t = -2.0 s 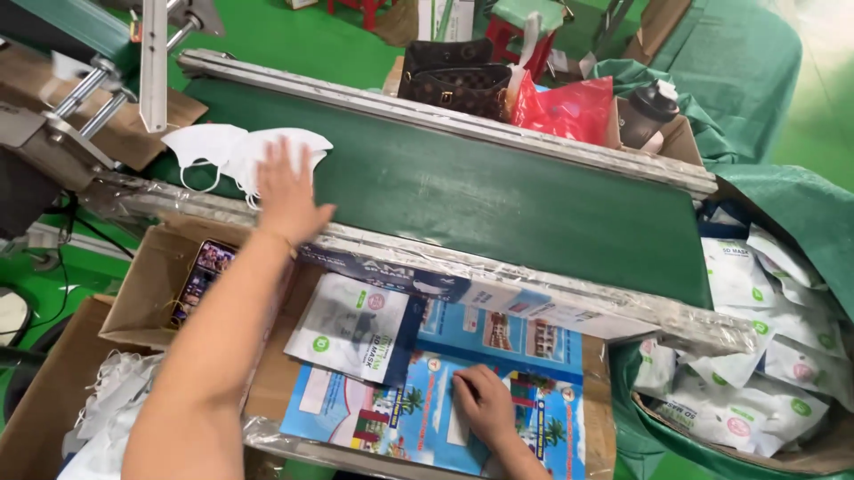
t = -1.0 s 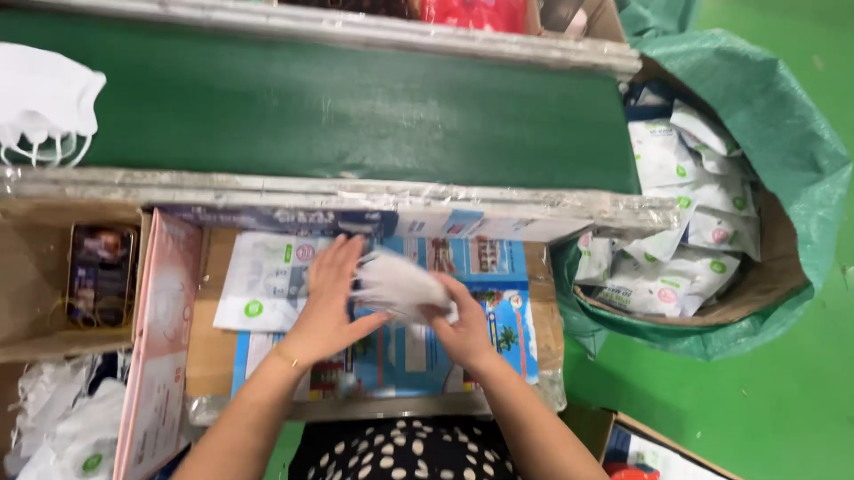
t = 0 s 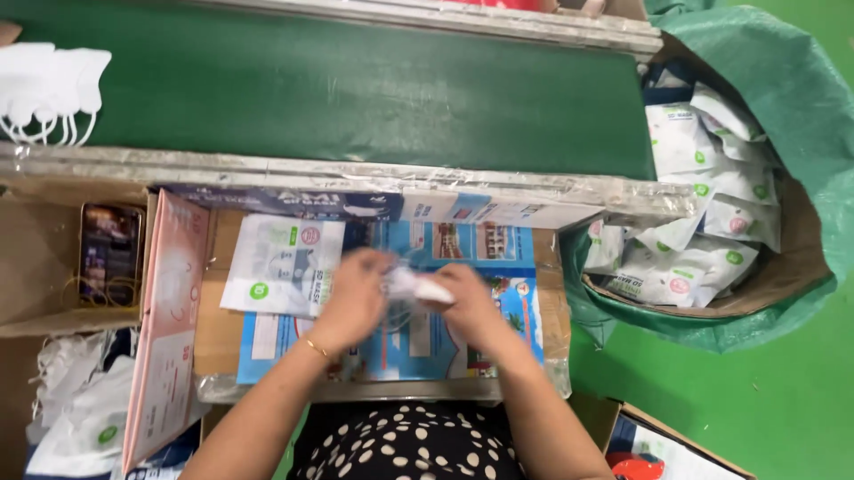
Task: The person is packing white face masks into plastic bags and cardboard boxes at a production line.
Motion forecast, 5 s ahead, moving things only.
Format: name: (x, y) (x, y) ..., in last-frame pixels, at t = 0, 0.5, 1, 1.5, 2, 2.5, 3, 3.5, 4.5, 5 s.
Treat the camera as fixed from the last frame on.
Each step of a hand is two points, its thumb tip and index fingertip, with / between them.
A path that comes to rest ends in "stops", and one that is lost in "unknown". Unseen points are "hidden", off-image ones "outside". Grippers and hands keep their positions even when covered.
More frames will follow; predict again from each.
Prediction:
stack of white face masks: (416, 287) (453, 263) (381, 348) (417, 285) hidden hidden hidden hidden hidden hidden
stack of white face masks: (51, 83) (51, 83) (51, 83) (51, 83) (51, 83) (51, 83) (51, 83) (51, 83) (363, 214) (413, 287)
white and navy plastic mask bag: (290, 265) (290, 265) (293, 271) (339, 289) (385, 339) (390, 342) (391, 345) (579, 183) (721, 194) (721, 194)
left hand: (380, 295)/(391, 259) (360, 273)/(347, 254) (347, 268)/(337, 269) (393, 298)/(386, 297) (387, 286)/(386, 284) (394, 300)/(390, 288) (396, 305)/(390, 296) (309, 233)/(298, 211) (342, 227)/(356, 209) (407, 326)/(404, 254)
right hand: (424, 305)/(419, 282) (454, 278)/(457, 261) (400, 333)/(400, 318) (408, 301)/(407, 291) (410, 331)/(402, 318) (414, 308)/(412, 281) (414, 311)/(425, 310) (588, 247)/(576, 237) (459, 276)/(449, 234) (411, 315)/(429, 262)

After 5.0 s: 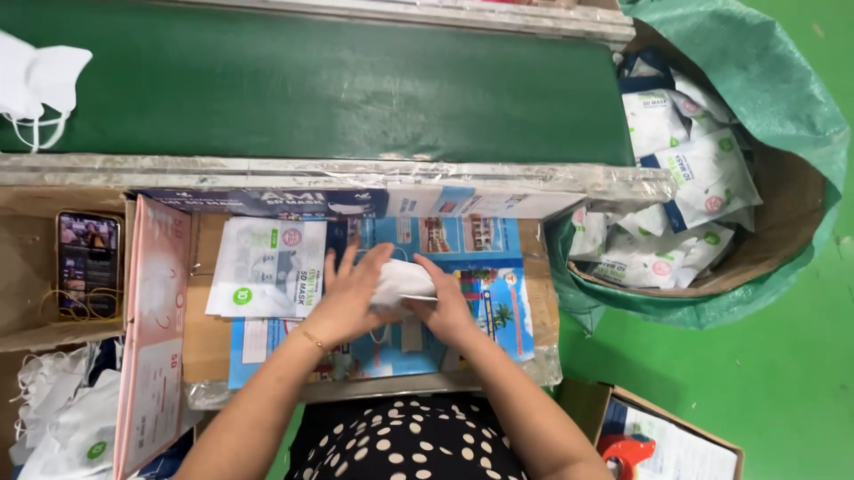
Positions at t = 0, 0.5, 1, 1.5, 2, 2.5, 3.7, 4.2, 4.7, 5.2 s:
stack of white face masks: (403, 283) (405, 283) (402, 302) (426, 293) (412, 269) (397, 272) hidden hidden hidden hidden
stack of white face masks: (43, 80) (43, 80) (43, 80) (43, 80) (43, 80) (43, 80) (43, 80) (43, 80) (43, 80) (168, 65)
white and navy plastic mask bag: (276, 268) (276, 268) (276, 268) (276, 268) (267, 270) (318, 260) (364, 336) (377, 328) (517, 221) (646, 122)
left hand: (400, 323)/(393, 251) (400, 307)/(385, 245) (376, 305)/(397, 251) (335, 273)/(342, 246) (329, 262)/(320, 258) (376, 294)/(364, 290) (377, 295)/(374, 290) (378, 291)/(371, 290) (241, 149)/(195, 94) (188, 110)/(184, 106)
right hand: (404, 311)/(419, 257) (421, 302)/(415, 280) (408, 312)/(400, 283) (445, 299)/(428, 282) (440, 289)/(425, 275) (401, 272)/(407, 265) (397, 318)/(398, 266) (407, 311)/(413, 307) (480, 267)/(485, 250) (452, 279)/(454, 274)

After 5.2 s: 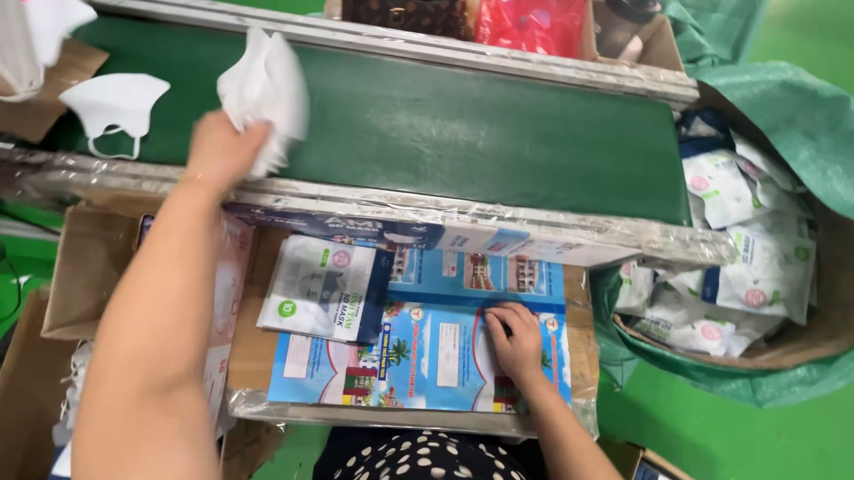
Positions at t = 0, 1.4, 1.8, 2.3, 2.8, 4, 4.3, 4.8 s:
stack of white face masks: (264, 96) (448, 331) (536, 329) (459, 313) (465, 307) hidden hidden hidden
white and navy plastic mask bag: (326, 288) (326, 288) (326, 288) (330, 291) (395, 287) (428, 372) (432, 360) (431, 373)
left hand: (268, 131)/(263, 127) (424, 348)/(444, 301) (372, 305)/(367, 283) (377, 285)/(364, 293) (426, 321)/(417, 321) (439, 350)/(431, 334) (429, 329)/(426, 318) (429, 339)/(424, 327)
right hand: (491, 316)/(493, 310) (431, 342)/(429, 323) (524, 319)/(504, 321) (462, 325)/(463, 317) (445, 307)/(449, 296) (445, 364)/(436, 351) (443, 342)/(444, 311) (442, 339)/(442, 330)

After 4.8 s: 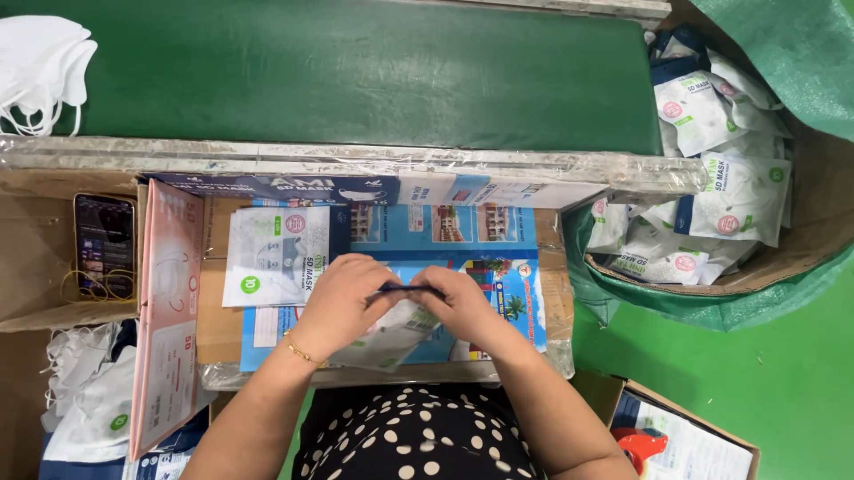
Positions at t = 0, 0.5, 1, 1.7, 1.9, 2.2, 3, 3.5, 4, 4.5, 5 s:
stack of white face masks: (43, 60) (43, 60) (43, 63) (366, 217) (397, 238) (411, 270) (466, 273) (388, 319) (423, 258) hidden hidden
white and navy plastic mask bag: (391, 328) (513, 187) (758, 162) stops
white and navy plastic mask bag: (286, 255) (286, 255) (286, 255) (286, 255) (286, 255) (286, 255) (286, 255) (307, 242) (337, 262) (379, 296) (384, 319)
left hand: (400, 296)/(394, 284) (349, 251)/(334, 210) (222, 105)/(164, 46) (345, 220)/(358, 202) (373, 263)/(359, 216) (396, 304)/(396, 227) (339, 258)/(328, 236) (362, 245)/(346, 251) (395, 272)/(385, 276) (400, 273)/(398, 269) (388, 286)/(386, 274)
right hand: (415, 296)/(415, 286) (549, 230)/(540, 244) (427, 287)/(427, 280) (444, 224)/(436, 197) (426, 260)/(444, 222) (404, 298)/(418, 244) (497, 257)/(480, 248) (409, 304)/(405, 292) (408, 270)/(408, 252) (418, 312)/(414, 303) (409, 307)/(412, 264)

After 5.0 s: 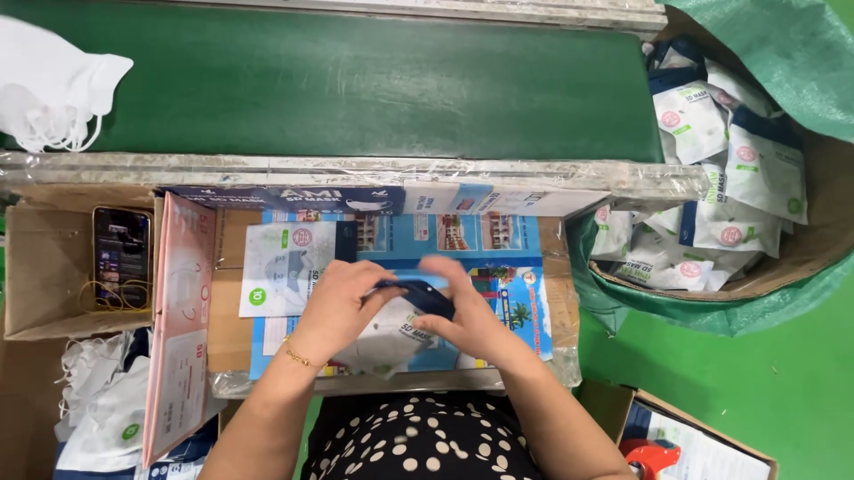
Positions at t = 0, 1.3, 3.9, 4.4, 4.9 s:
white and navy plastic mask bag: (394, 329) (762, 175) stops
left hand: (398, 296)/(396, 284) (516, 399)/(550, 367) unknown
right hand: (419, 317)/(421, 274) (472, 269)/(470, 262) (444, 283)/(446, 276) stops

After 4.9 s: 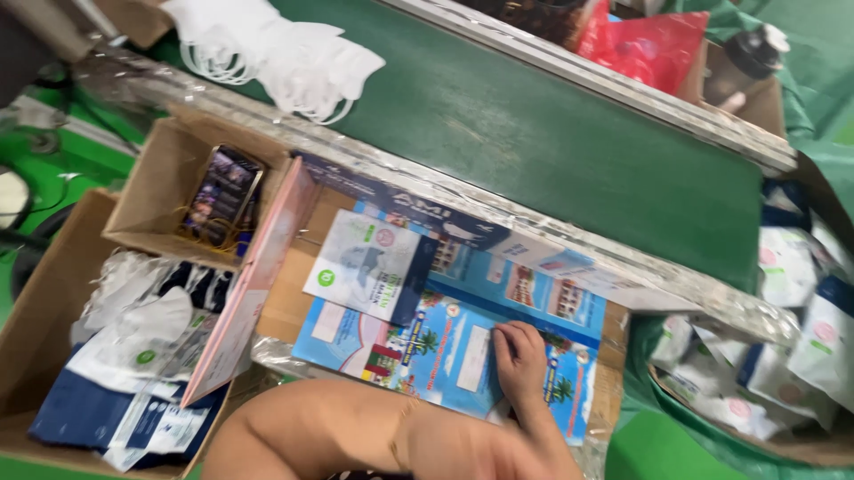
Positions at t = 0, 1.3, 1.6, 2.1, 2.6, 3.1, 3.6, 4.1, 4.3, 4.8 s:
stack of white face masks: (320, 69) (463, 128) (523, 307) (495, 335) (540, 336) (466, 335) (504, 328) hidden hidden hidden
white and navy plastic mask bag: (368, 267) (368, 267) (368, 267) (368, 267) (368, 267) (422, 282) (445, 322) (473, 368) (483, 372) (479, 385)
right hand: (498, 333)/(501, 327) (515, 325)/(511, 307) (508, 324)/(522, 294) (459, 351)/(475, 314) (538, 333)/(531, 329) (461, 329)/(471, 313) (472, 344)/(467, 335) (476, 382)/(488, 341) (478, 378)/(479, 362) (483, 363)/(484, 356)

